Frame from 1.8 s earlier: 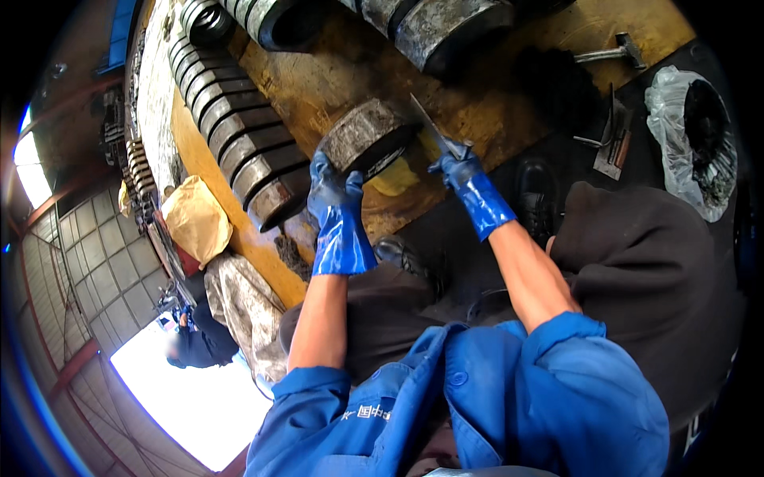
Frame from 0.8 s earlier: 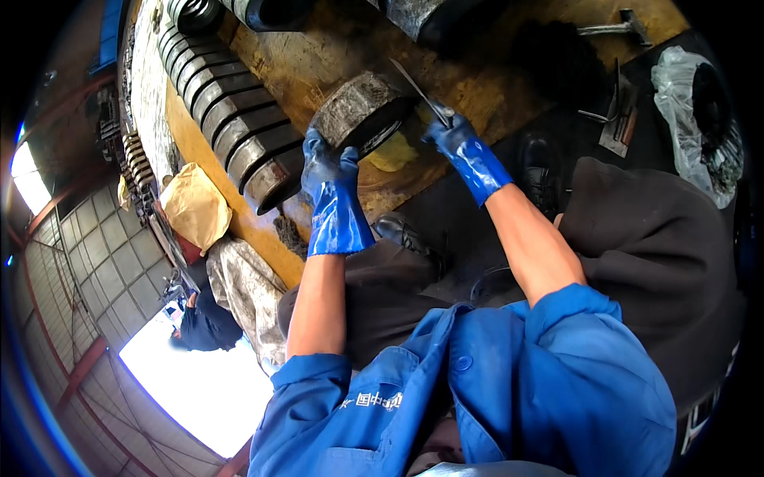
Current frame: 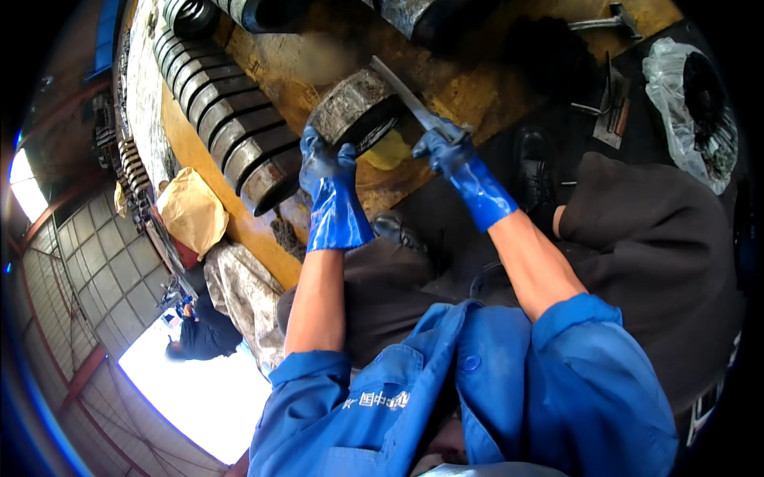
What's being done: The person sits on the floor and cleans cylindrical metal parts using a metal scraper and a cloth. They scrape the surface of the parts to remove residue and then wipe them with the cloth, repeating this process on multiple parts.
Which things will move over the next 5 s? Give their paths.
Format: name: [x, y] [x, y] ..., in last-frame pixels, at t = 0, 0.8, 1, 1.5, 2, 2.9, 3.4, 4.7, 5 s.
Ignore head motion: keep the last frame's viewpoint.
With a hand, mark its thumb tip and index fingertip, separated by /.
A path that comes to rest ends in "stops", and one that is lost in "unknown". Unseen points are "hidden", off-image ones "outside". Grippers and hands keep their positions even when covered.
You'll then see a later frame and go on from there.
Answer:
flat metal scraper with bolt handle: [415, 105] [408, 102] [434, 116] [427, 109] [414, 106] [449, 126] [445, 126] [356, 148] [360, 145]
left hand: [348, 152]/[311, 133] [346, 150]/[313, 130] [342, 154]/[310, 131] [340, 157]/[308, 136] [347, 148]/[312, 129] [351, 148]/[313, 132] [352, 141]/[311, 131] [345, 142]/[367, 128] [359, 159]/[387, 137]
right hand: [427, 141]/[418, 127] [422, 136]/[409, 120] [435, 139]/[423, 123] [433, 131]/[423, 121] [427, 137]/[415, 122] [444, 143]/[438, 130] [455, 146]/[455, 146] [355, 144]/[356, 133] [365, 144]/[369, 133]

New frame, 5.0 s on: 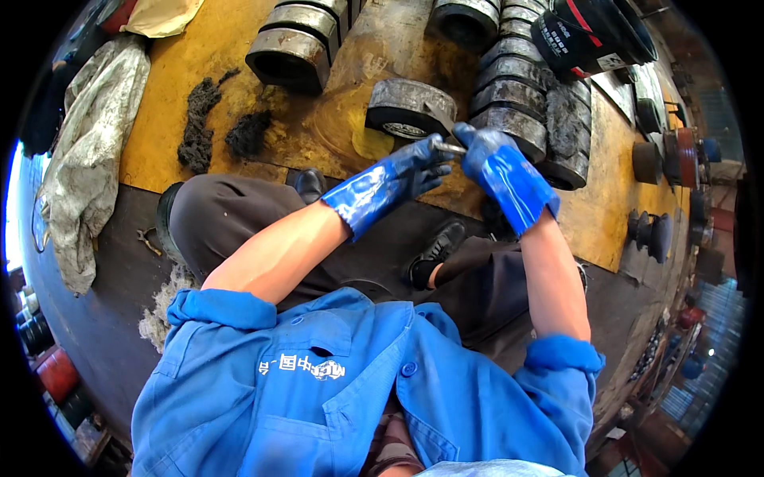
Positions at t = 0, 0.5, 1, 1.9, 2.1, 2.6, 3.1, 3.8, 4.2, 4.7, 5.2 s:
flat metal scraper with bolt handle: [454, 135] [469, 139] [473, 136] [485, 145] [487, 149] [478, 160] [483, 147] [457, 107] [439, 133] [358, 97] [363, 118]
left hand: [442, 137]/[453, 148] [453, 160]/[447, 151] [426, 43]/[418, 40] [404, 150]/[415, 109] [405, 151]/[416, 110] [405, 143]/[409, 103] [399, 144]/[391, 104] [412, 143]/[397, 109] [460, 171]/[452, 147] [363, 108]/[362, 98] [356, 145]/[357, 121]
right hand: [475, 143]/[470, 139] [483, 151]/[476, 146] [490, 161]/[479, 138] [492, 165]/[485, 152] [491, 169]/[483, 159] [490, 176]/[482, 165] [505, 165]/[514, 165] [486, 117]/[474, 122] [444, 128]/[428, 127] [422, 123]/[433, 105] [436, 144]/[443, 121]

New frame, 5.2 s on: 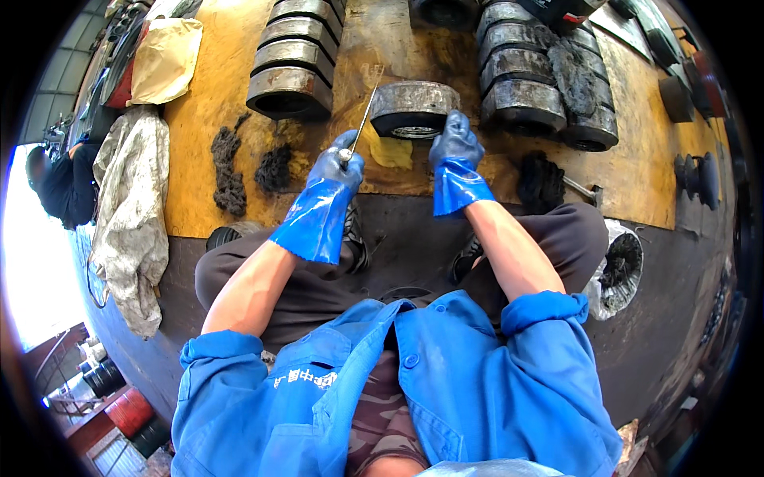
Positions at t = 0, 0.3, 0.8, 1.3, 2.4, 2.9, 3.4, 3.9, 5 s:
flat metal scraper with bolt handle: [358, 134] [367, 136] [367, 153] [358, 136] [372, 129] [365, 112] [364, 124] [362, 127] [384, 124]
left hand: [358, 162]/[354, 138] [353, 165]/[354, 136] [364, 183]/[361, 153] [348, 156]/[355, 137] [347, 146]/[369, 132] [353, 126]/[373, 111] [349, 147]/[365, 129] [348, 149]/[360, 135] [366, 154]/[385, 129]
right hand: [442, 137]/[442, 112] [433, 128]/[434, 108] [428, 115]/[434, 77] [428, 128]/[425, 77] stops

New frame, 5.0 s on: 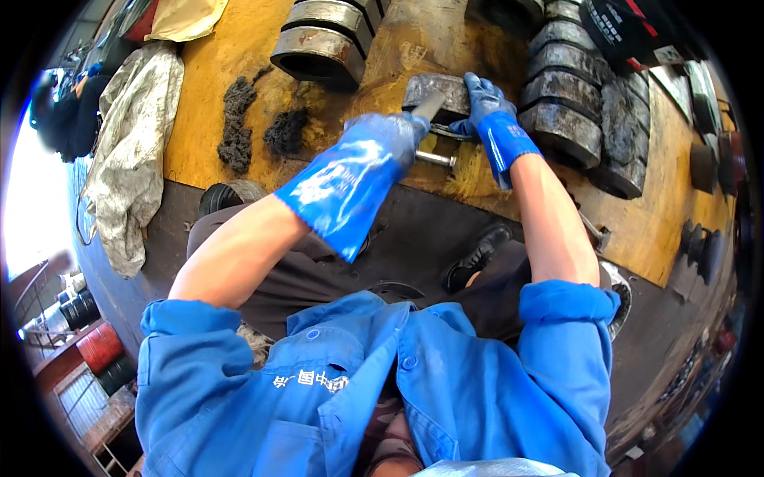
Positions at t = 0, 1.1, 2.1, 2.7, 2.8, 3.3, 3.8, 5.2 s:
flat metal scraper with bolt handle: [418, 122] [461, 118] [481, 110] [434, 98] [442, 114] [452, 146] [471, 148] [461, 152]
left hand: [392, 150]/[417, 126] [431, 136]/[450, 128] [459, 136]/[464, 127] [415, 130]/[428, 114] [422, 149]/[432, 127] [459, 190]/[459, 149] [495, 193]/[498, 168] [474, 141]/[483, 151]
right hand: [459, 132]/[471, 77] [459, 124]/[477, 79] [457, 124]/[487, 82] [456, 128]/[489, 89] [460, 134]/[492, 97] [462, 219]/[451, 187] [494, 192]/[484, 172] [470, 192]/[474, 203]

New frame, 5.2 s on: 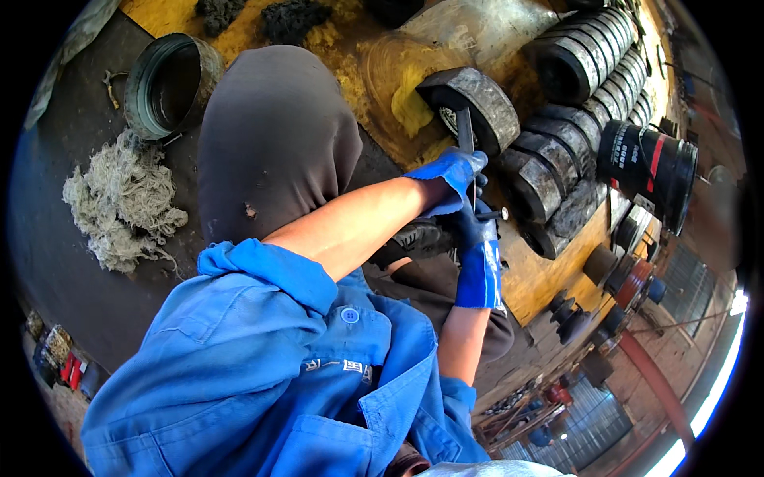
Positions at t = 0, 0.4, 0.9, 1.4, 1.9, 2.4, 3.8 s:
flat metal scraper with bolt handle: [467, 155] [464, 152] [456, 142] [443, 126] [447, 137] [434, 123] [458, 135]
left hand: [486, 156]/[482, 165] [483, 155]/[479, 165] [478, 142]/[472, 157] [462, 131]/[462, 144] [464, 140]/[458, 156] [443, 128]/[436, 139] [454, 161]/[449, 153]
right hand: [458, 194]/[448, 201] [454, 189]/[448, 185] [449, 175]/[434, 180] [438, 154]/[429, 162] [433, 167]/[428, 168] [424, 161]/[426, 157] [438, 185]/[446, 178]

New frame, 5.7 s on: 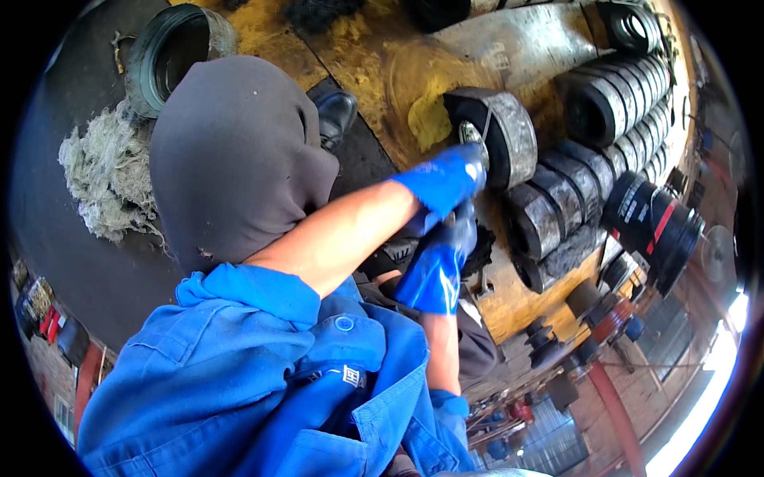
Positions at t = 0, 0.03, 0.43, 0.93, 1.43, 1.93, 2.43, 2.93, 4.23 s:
flat metal scraper with bolt handle: [481, 155] [483, 153] [473, 143] [478, 165] [491, 199] [492, 200] [489, 184] [492, 182] [487, 172]
left hand: [483, 168]/[476, 164] [485, 167]/[480, 163] [477, 189]/[479, 177] [470, 185]/[465, 186] [497, 215]/[486, 193] [512, 205]/[503, 215] [508, 189]/[501, 201] [510, 179]/[506, 190] [504, 153]/[501, 167]
right hand: [436, 199]/[456, 192] [436, 193]/[456, 186] [434, 199]/[453, 184] [445, 213]/[451, 203] [465, 237]/[456, 230] [478, 243]/[468, 239] [481, 230]/[470, 227] [480, 216]/[467, 216] [471, 180]/[454, 188]

